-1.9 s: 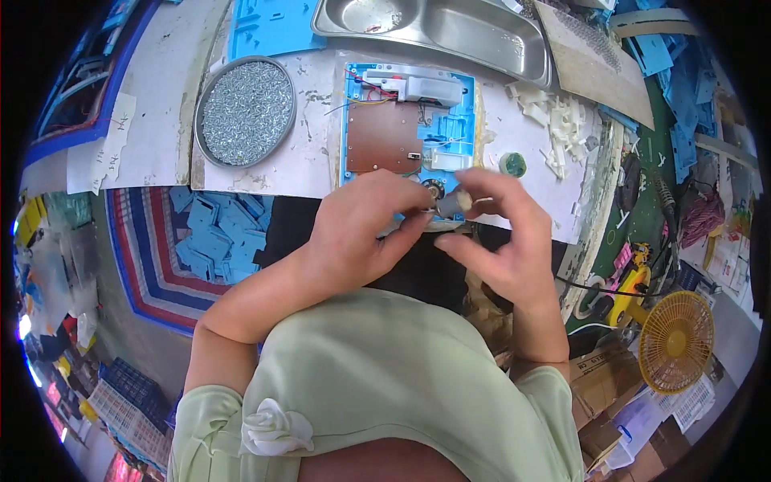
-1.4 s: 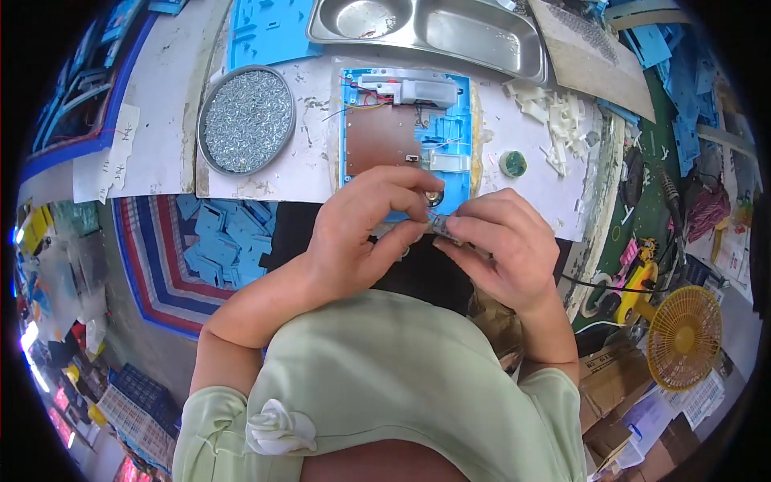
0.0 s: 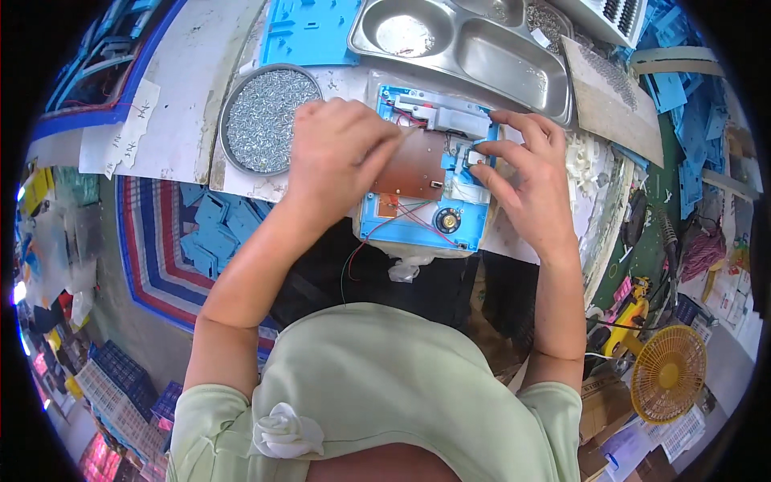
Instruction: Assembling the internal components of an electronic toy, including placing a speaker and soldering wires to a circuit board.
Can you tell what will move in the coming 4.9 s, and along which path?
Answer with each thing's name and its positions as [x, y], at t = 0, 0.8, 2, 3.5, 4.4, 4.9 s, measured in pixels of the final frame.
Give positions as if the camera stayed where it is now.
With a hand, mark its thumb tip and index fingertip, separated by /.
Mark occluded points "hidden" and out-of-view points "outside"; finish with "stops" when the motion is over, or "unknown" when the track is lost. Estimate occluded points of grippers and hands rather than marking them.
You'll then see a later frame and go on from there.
black soldering iron: [666, 236] [666, 236] [666, 236] [666, 236] [584, 247] [574, 224]
thin yellow wire: [407, 131] [436, 137] [419, 149] [473, 159] [472, 171] [472, 175]
left hand: [393, 141]/[391, 136] [408, 168]/[409, 159] [415, 153]/[416, 144] [466, 162]/[469, 154] [461, 173]/[466, 169] [460, 171]/[470, 166]
right hand: [482, 169]/[488, 151] [456, 155]/[460, 147] [440, 153]/[434, 135] [653, 271]/[655, 267] [543, 263]/[566, 251] [513, 243]/[539, 230]

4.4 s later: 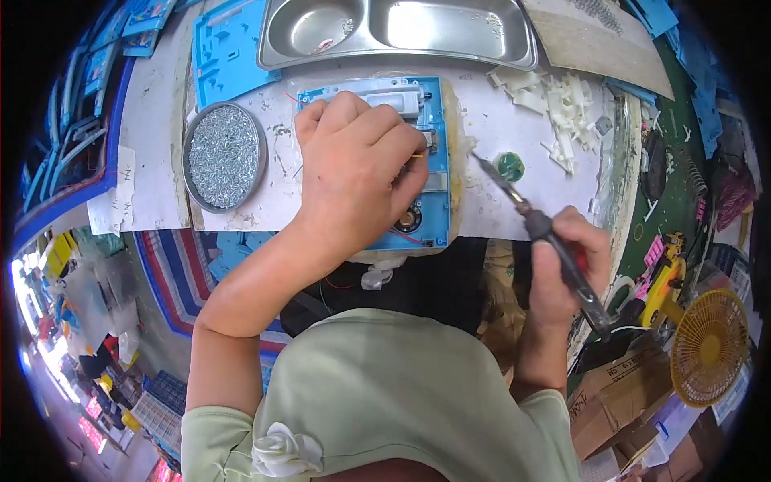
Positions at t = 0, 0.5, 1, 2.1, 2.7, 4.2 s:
black soldering iron: [546, 236] [506, 220] [514, 232] [532, 220] [527, 213] [506, 212]
left hand: [413, 157]/[413, 152] [411, 156]/[415, 149] [413, 154]/[415, 149] [379, 150]/[399, 125] [406, 145]/[423, 127] [407, 148]/[423, 131]
right hand: [534, 243]/[562, 224] [489, 226]/[518, 206] [498, 232]/[528, 217] [511, 223]/[543, 206] [506, 218]/[538, 199] [490, 214]/[519, 197]

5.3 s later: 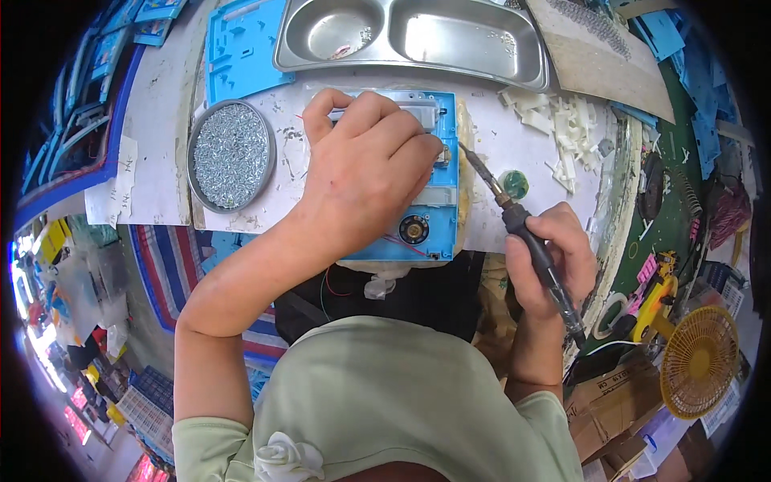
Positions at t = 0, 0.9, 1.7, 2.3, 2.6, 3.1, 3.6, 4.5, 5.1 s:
black soldering iron: [523, 234] [512, 234] [522, 233] [522, 234] [521, 232] [540, 231] [538, 203] [430, 97] [524, 204]
thin blue wire: hidden hidden hidden hidden hidden [338, 147] [382, 131] [391, 125] [399, 133]
thin red wire: [300, 117] [300, 117] hidden hidden hidden hidden hidden [379, 123] [390, 132]
left hand: [421, 157]/[432, 146] [421, 155]/[433, 145] [420, 156]/[433, 145] [420, 156]/[434, 145] [424, 156]/[435, 145] [341, 168]/[335, 108] [370, 141]/[370, 127] [385, 140]/[382, 127] [385, 147]/[379, 141]
right hand: [505, 233]/[534, 218] [491, 233]/[520, 216] [502, 234]/[532, 220] [501, 234]/[532, 219] [502, 235]/[532, 218] [521, 232]/[550, 217] [511, 218]/[545, 185] [398, 126]/[408, 61] [493, 213]/[530, 179]

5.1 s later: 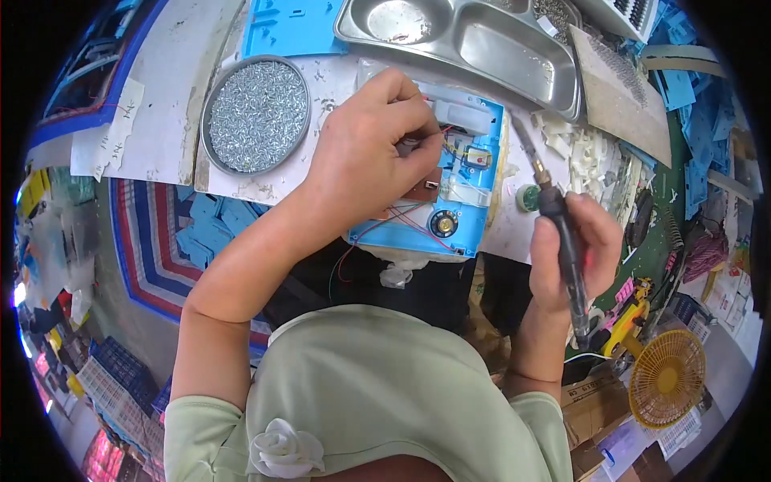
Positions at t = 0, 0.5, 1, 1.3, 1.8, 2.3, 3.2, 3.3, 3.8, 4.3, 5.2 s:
black soldering iron: [557, 217] [507, 219] [506, 220] [510, 218] [509, 212] [513, 212] [559, 235] [554, 231] [576, 240] [532, 272] [542, 273]
thin blue wire: [447, 130] [443, 129] [445, 127] [443, 128] [444, 127] [445, 127] [420, 133] stops
thin red wire: [447, 128] [442, 126] [443, 125] [442, 125] [443, 124] [444, 125] [411, 128] stops
thin red speaker wire: [410, 210] [410, 210] [410, 210] [410, 210] [410, 210] hidden hidden hidden [463, 197] [452, 211] [452, 209]
left hand: [430, 140]/[427, 133] [429, 136]/[423, 129] [430, 135]/[424, 130] [430, 138]/[424, 130] [428, 137]/[421, 129] [431, 132]/[423, 127] [451, 195]/[458, 170] [455, 205]/[473, 184] [444, 194]/[453, 185] [432, 209]/[444, 201] [429, 212]/[445, 202]
right hand: [526, 220]/[567, 197] [488, 224]/[512, 202] [488, 217]/[500, 204] [498, 221]/[512, 199] [489, 211]/[504, 188] [491, 212]/[510, 188] [540, 236]/[564, 218] [538, 232]/[563, 212] [566, 258]/[586, 224] [520, 273]/[528, 254] [527, 271]/[539, 252]

